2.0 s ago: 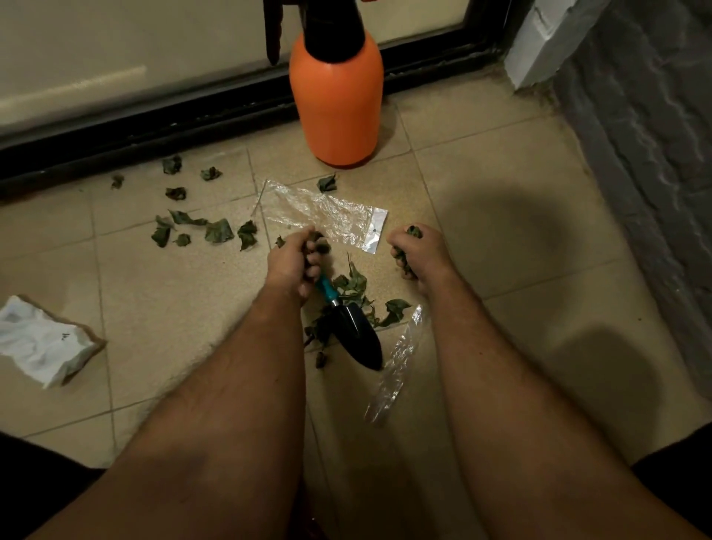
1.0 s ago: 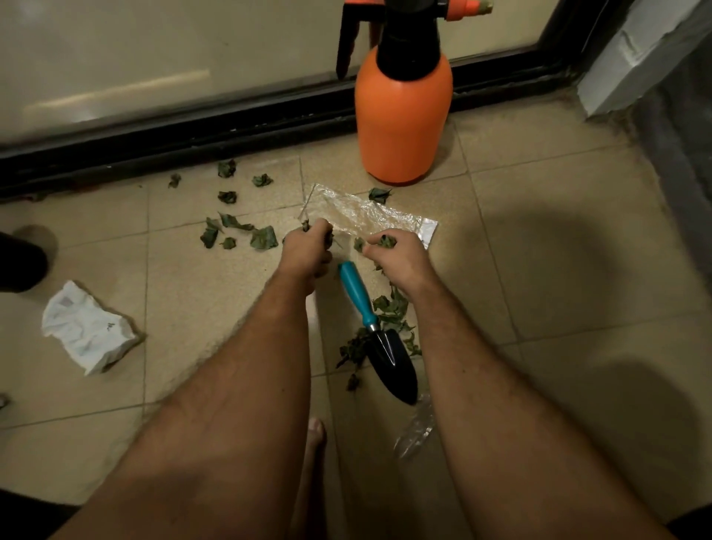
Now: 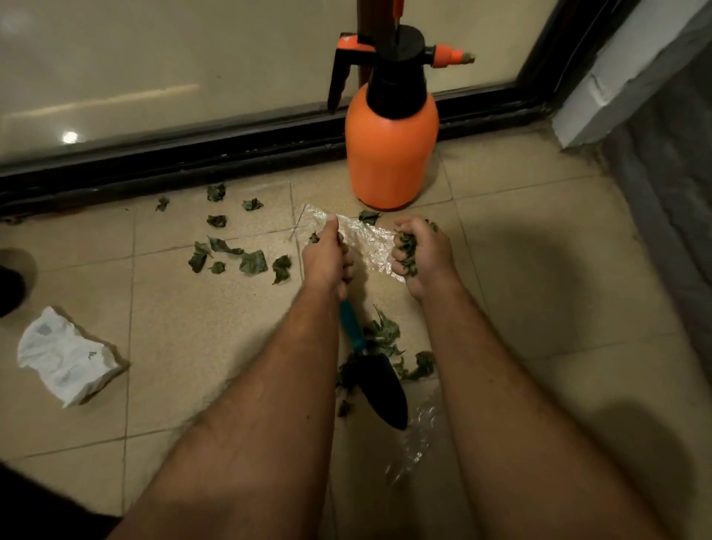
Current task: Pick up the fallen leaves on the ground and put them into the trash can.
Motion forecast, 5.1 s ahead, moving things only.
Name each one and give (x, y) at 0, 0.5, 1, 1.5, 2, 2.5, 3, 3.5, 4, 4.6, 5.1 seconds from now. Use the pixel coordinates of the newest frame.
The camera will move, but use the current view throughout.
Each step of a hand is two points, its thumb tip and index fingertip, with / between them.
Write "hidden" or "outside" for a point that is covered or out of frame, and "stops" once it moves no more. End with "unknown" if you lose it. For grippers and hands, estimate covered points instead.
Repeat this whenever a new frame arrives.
handful of dry green leaves: (329, 242) hidden hidden hidden hidden hidden hidden hidden hidden hidden outside
handful of dry green leaves: (408, 252) hidden hidden hidden hidden hidden hidden hidden hidden outside outside
left hand: (336, 220)/(344, 241) outside unknown

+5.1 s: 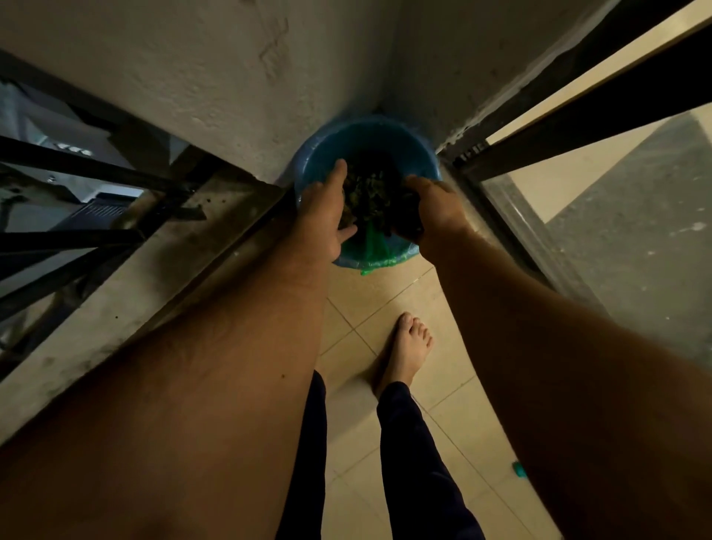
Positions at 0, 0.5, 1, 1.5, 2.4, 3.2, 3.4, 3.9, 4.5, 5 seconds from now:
handful of dry green leaves: (352, 205) (366, 202) (366, 202) hidden hidden hidden hidden hidden hidden hidden
handful of dry green leaves: (408, 214) (390, 204) (390, 204) hidden hidden hidden hidden hidden hidden hidden
left hand: (342, 160)/(330, 180) (322, 167)/(317, 187) (378, 211)/(319, 212) unknown
right hand: (408, 181)/(408, 186) (431, 175)/(417, 190) (630, 290)/(624, 230) unknown

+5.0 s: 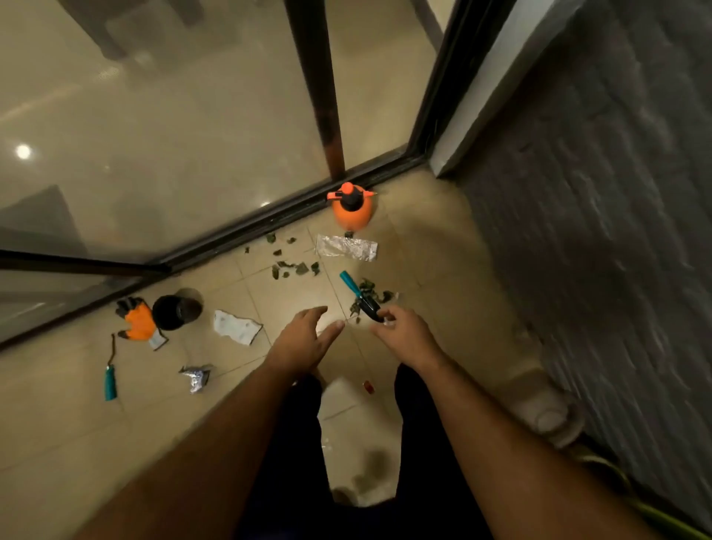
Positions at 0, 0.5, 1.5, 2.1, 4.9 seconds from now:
bunch of crumpled green leaves: hidden hidden (355, 307) (355, 307) (346, 288)
bunch of crumpled green leaves: hidden hidden (372, 287) (372, 287) (389, 291)
left hand: (341, 321)/(325, 305) (360, 269)/(351, 263) (347, 241)/(346, 238) (349, 285)/(348, 289) (349, 285)/(351, 293)
right hand: (368, 323)/(376, 313) (369, 285)/(372, 282) (374, 274)/(372, 272) (369, 279)/(369, 279) (381, 291)/(382, 294)

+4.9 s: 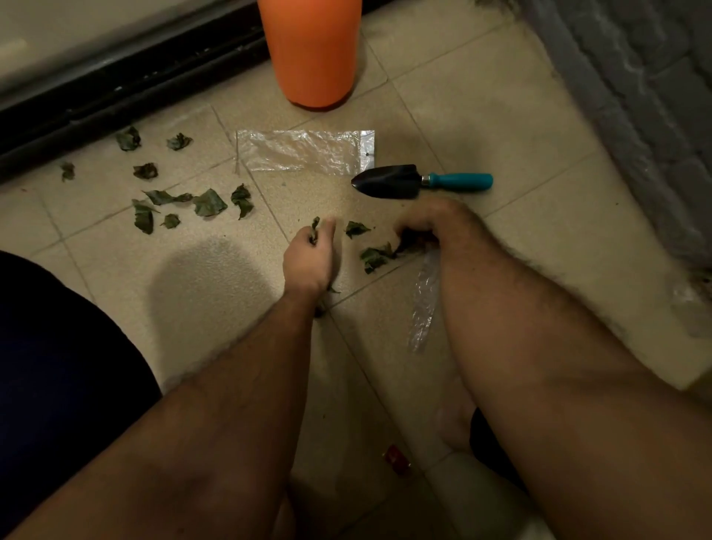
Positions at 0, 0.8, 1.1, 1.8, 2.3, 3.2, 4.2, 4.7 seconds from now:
bunch of crumpled green leaves: (317, 232) (320, 232) (348, 227) (312, 233) (366, 245) (307, 311) (198, 243) (164, 226)
bunch of crumpled green leaves: (409, 241) (382, 212) (383, 196) (372, 203) (409, 203) (345, 251) (249, 189) (243, 191)
left hand: (325, 218)/(332, 242) (335, 224)/(328, 221) (361, 234)/(352, 224) (316, 229)/(321, 222) (376, 254)/(360, 234) (329, 312)/(306, 307) (180, 230)/(197, 233) (172, 213)/(156, 220)
right hand: (400, 230)/(403, 237) (375, 209)/(375, 212) (368, 189)/(374, 193) (360, 195)/(367, 197) (391, 198)/(395, 205) (320, 253)/(330, 256) (217, 195)/(238, 186) (234, 186)/(225, 189)

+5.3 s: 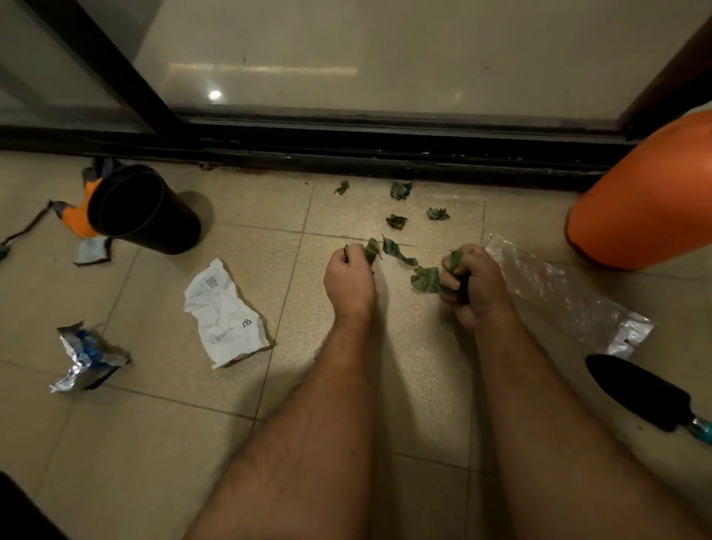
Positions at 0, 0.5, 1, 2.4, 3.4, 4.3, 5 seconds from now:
bunch of crumpled green leaves: (356, 255) (357, 248) (356, 252) (330, 258) (358, 212) (378, 206) (314, 216)
bunch of crumpled green leaves: (458, 276) (425, 265) (439, 271) (405, 241) (435, 232) (455, 240) (415, 197)
left hand: (354, 245)/(368, 259) (369, 246)/(348, 226) (357, 250)/(349, 243) (322, 245)/(338, 254) (361, 211)/(354, 208) (388, 207)/(381, 210) (332, 202)/(335, 217)
right hand: (452, 275)/(462, 265) (395, 271)/(418, 265) (425, 269)/(427, 263) (386, 243)/(408, 234) (422, 234)/(438, 218) (458, 209)/(452, 207) (410, 206)/(415, 207)

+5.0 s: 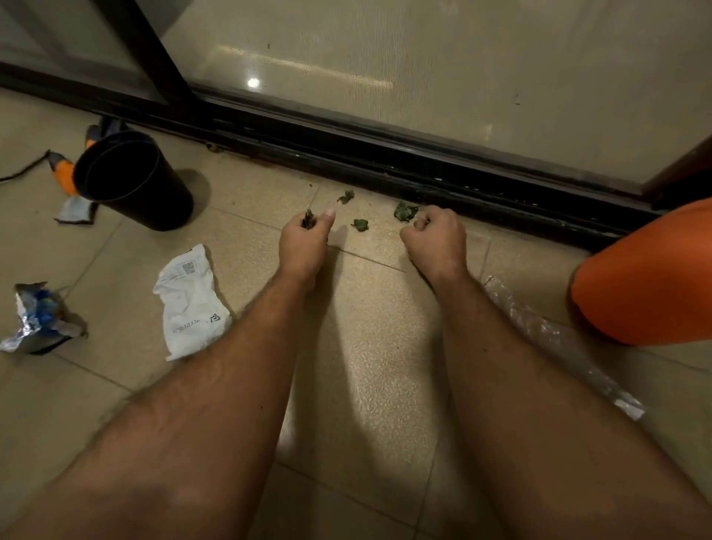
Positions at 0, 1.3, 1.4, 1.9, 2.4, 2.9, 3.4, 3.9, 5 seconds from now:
bunch of crumpled green leaves: (309, 220) (320, 193) (335, 194) (320, 198) (323, 264) hidden hidden hidden hidden
bunch of crumpled green leaves: (418, 223) (422, 252) (416, 258) (425, 275) (389, 290) hidden hidden hidden hidden
left hand: (331, 210)/(331, 227) (328, 196)/(328, 186) (340, 195)/(334, 184) (326, 194)/(335, 197) (322, 248)/(323, 259) unknown
right hand: (412, 230)/(417, 233) (413, 256)/(417, 258) (403, 262)/(409, 266) (427, 256)/(430, 259) (388, 263)/(392, 263) unknown

